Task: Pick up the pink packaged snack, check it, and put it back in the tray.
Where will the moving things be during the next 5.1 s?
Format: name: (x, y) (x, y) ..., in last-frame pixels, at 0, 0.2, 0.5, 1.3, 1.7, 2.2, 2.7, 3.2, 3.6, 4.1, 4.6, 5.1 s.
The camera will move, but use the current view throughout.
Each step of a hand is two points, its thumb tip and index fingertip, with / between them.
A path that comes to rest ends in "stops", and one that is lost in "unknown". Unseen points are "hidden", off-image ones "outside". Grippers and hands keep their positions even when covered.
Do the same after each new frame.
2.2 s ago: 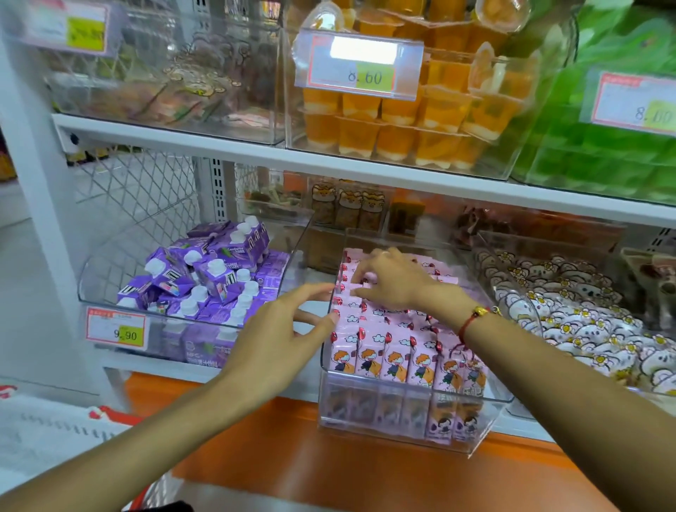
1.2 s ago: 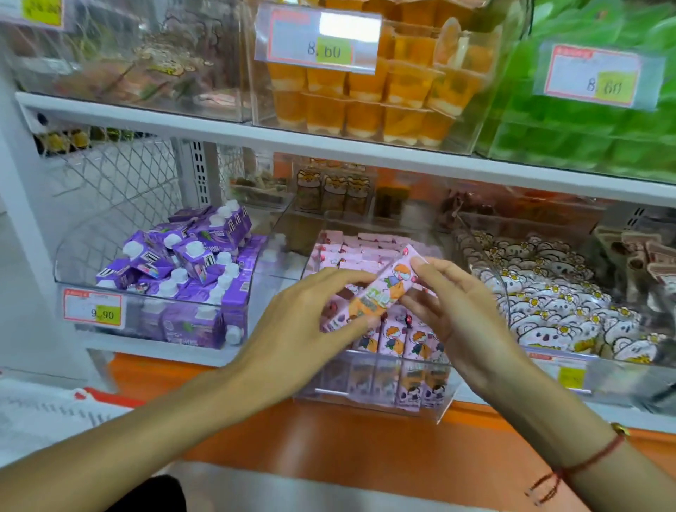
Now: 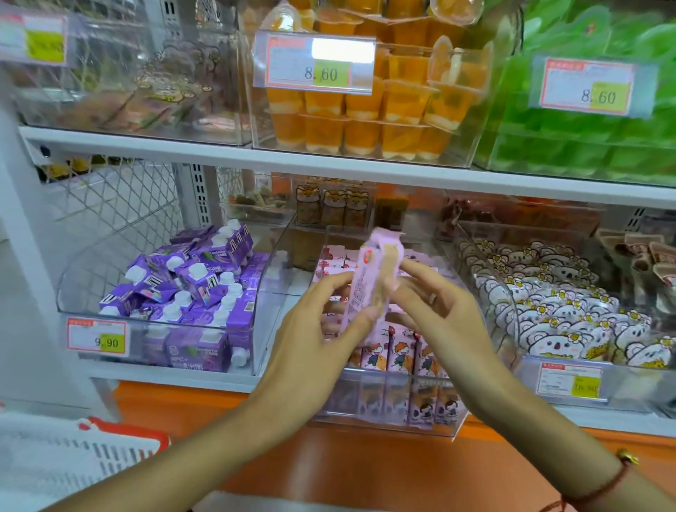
pink packaged snack: (372, 279) (372, 304) (373, 308) (347, 269) (348, 286) (344, 261) (327, 264) (333, 274) hidden hidden hidden hidden
pink packaged snack: hidden hidden hidden hidden hidden hidden hidden hidden hidden (329, 297) (352, 244) (376, 296)
left hand: (381, 306)/(376, 279) (374, 299)/(383, 302) (372, 307)/(383, 301) (361, 295)/(342, 268) (341, 279)/(329, 253) (329, 270)/(330, 233) (330, 272)/(336, 243) (336, 268)/(343, 255) (319, 311)/(324, 281) (319, 312)/(318, 279) (288, 285)/(297, 263) (385, 326)/(375, 294)
right hand: (388, 285)/(384, 258) (386, 288)/(379, 280) (384, 294)/(380, 270) (360, 321)/(366, 273) (379, 297)/(374, 269) (388, 270)/(384, 261) (365, 323)/(363, 289) (366, 324)/(361, 290) (335, 278)/(331, 267) (330, 283)/(332, 291) (369, 219)/(371, 224) (412, 265)/(403, 266)

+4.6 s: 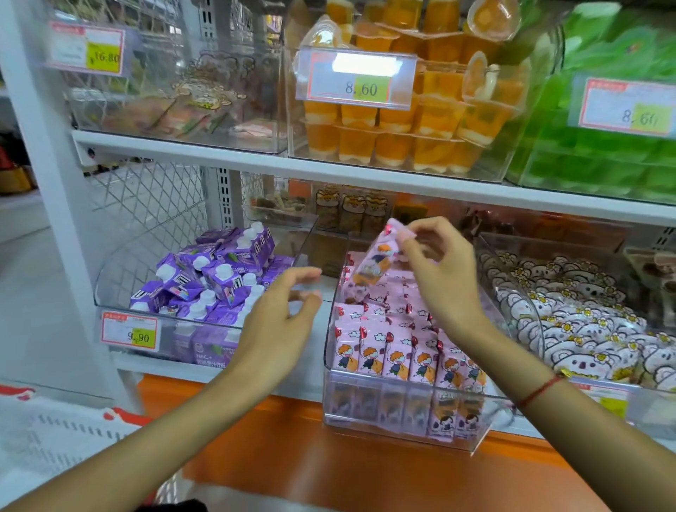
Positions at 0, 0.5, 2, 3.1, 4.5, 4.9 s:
pink packaged snack: (380, 254) (405, 307) (406, 322) (369, 282) (349, 271) (354, 289)
left hand: (316, 291)/(324, 270) (415, 338)/(404, 305) (409, 321)/(422, 319) (374, 288)/(351, 257) (354, 274)/(356, 246) (358, 286)/(365, 259)
right hand: (399, 230)/(400, 236) (441, 278)/(431, 278) (418, 299)/(408, 292) (397, 311)/(391, 282) (350, 336)/(357, 314) (353, 327)/(355, 298)

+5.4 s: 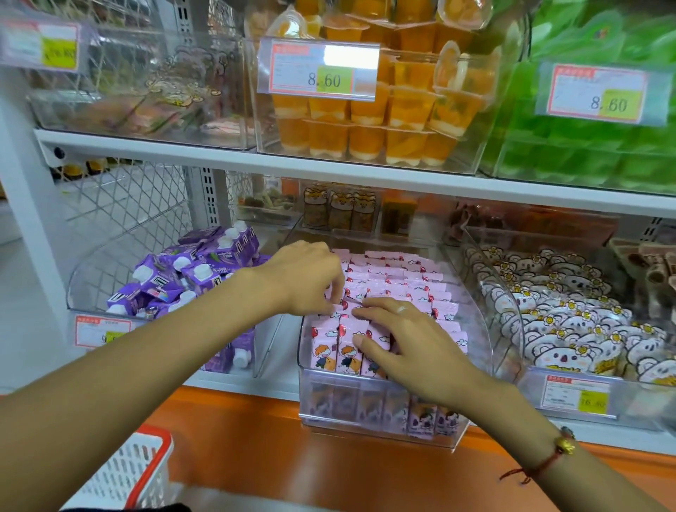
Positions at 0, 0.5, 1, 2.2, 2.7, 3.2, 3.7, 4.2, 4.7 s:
pink packaged snack: (332, 306) (327, 265) (376, 283) (381, 301) (381, 284) (349, 268) (359, 269) (346, 267) (307, 265)
left hand: (341, 303)/(342, 296) (322, 226)/(320, 225) (344, 282)/(352, 256) (370, 294)/(381, 287) (366, 299)/(380, 262) (335, 279)/(355, 256) (344, 273)/(313, 217) (337, 262)/(319, 235) (309, 256)/(305, 216)
right hand: (352, 333)/(348, 304) (353, 322)/(355, 291) (373, 279)/(366, 284) (391, 278)/(382, 288) (385, 289)/(384, 252) (357, 316)/(359, 282) (376, 293)/(369, 269) (369, 279)/(361, 266) (324, 320)/(320, 303)

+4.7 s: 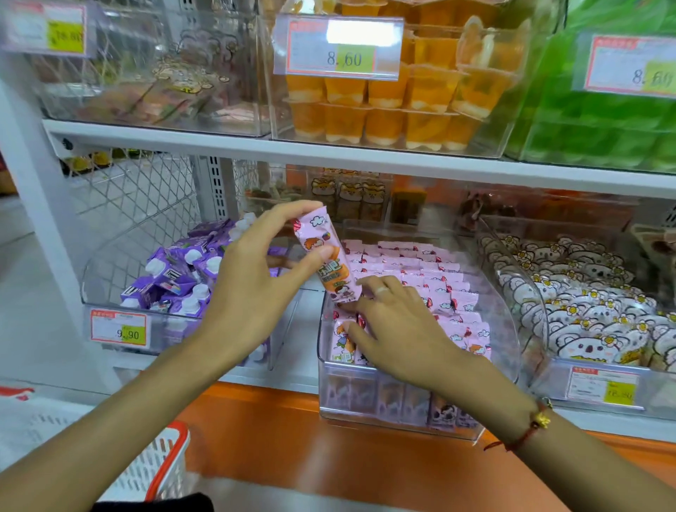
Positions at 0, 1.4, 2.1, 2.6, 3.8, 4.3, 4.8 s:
pink packaged snack: (341, 347) (341, 347) (365, 270) (392, 272) (402, 299) (405, 272) (390, 274)
left hand: (329, 246)/(325, 204) (359, 333)/(355, 307) (355, 239)/(353, 212) (397, 312)/(389, 264) (394, 285)/(402, 291) (389, 300)/(400, 272) (386, 304)/(400, 285)
right hand: (341, 312)/(336, 295) (378, 327)/(373, 291) (389, 279)/(366, 253) (387, 279)/(383, 276) (409, 272)/(405, 273) (402, 292)/(405, 246) (387, 298)/(394, 245)

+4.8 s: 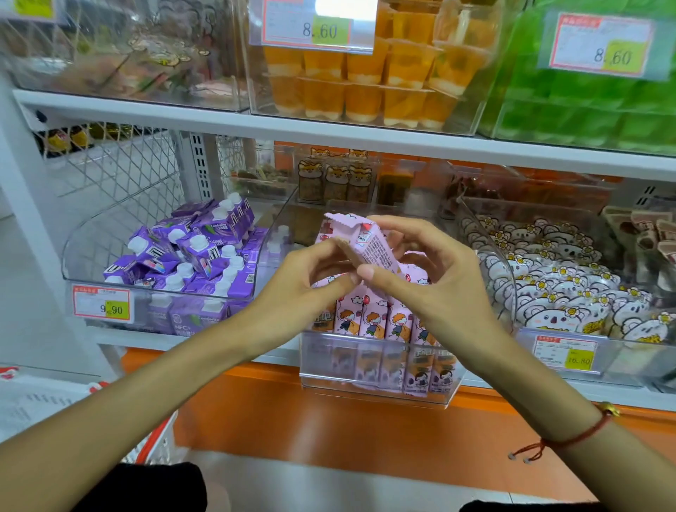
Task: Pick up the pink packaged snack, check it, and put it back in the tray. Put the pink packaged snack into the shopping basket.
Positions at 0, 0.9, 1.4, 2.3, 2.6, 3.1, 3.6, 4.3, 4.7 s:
pink packaged snack: (364, 245) (356, 233) (327, 304) (321, 319) stops
pink packaged snack: hidden hidden hidden hidden (359, 233) (362, 203) (348, 229) (330, 266) (61, 356)
left hand: (362, 275)/(376, 257) (342, 235)/(334, 188) (333, 293)/(337, 264) (317, 260)/(316, 245) (318, 268)/(316, 249) (317, 260)/(318, 244) (358, 253)/(346, 202) (348, 282)/(344, 236) (54, 357)/(72, 327)
right hand: (361, 267)/(367, 216) (393, 239)/(371, 239) (369, 300)/(355, 280) (367, 223)/(359, 218) (355, 225)/(356, 232) (371, 183)/(366, 185) (379, 209)/(370, 211) (379, 247)/(368, 246) (119, 327)/(105, 313)

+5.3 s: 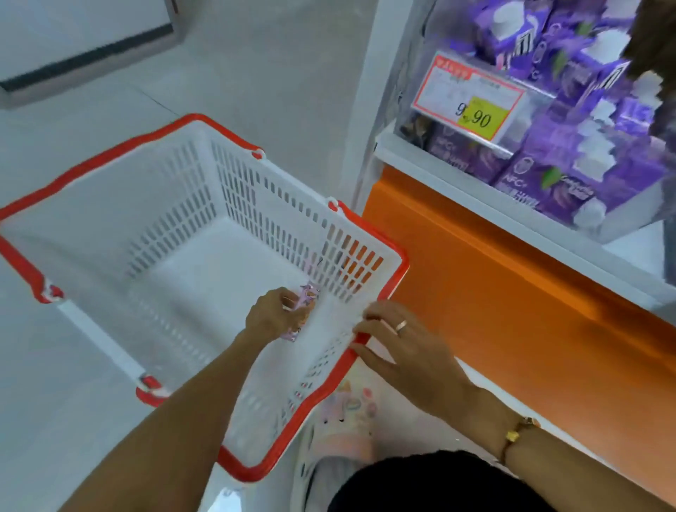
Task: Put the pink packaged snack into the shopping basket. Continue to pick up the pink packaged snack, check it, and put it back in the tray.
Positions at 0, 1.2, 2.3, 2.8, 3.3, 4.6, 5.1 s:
left hand: (310, 306)/(299, 304) outside outside outside outside outside unknown
right hand: (354, 346)/(359, 331) outside unknown

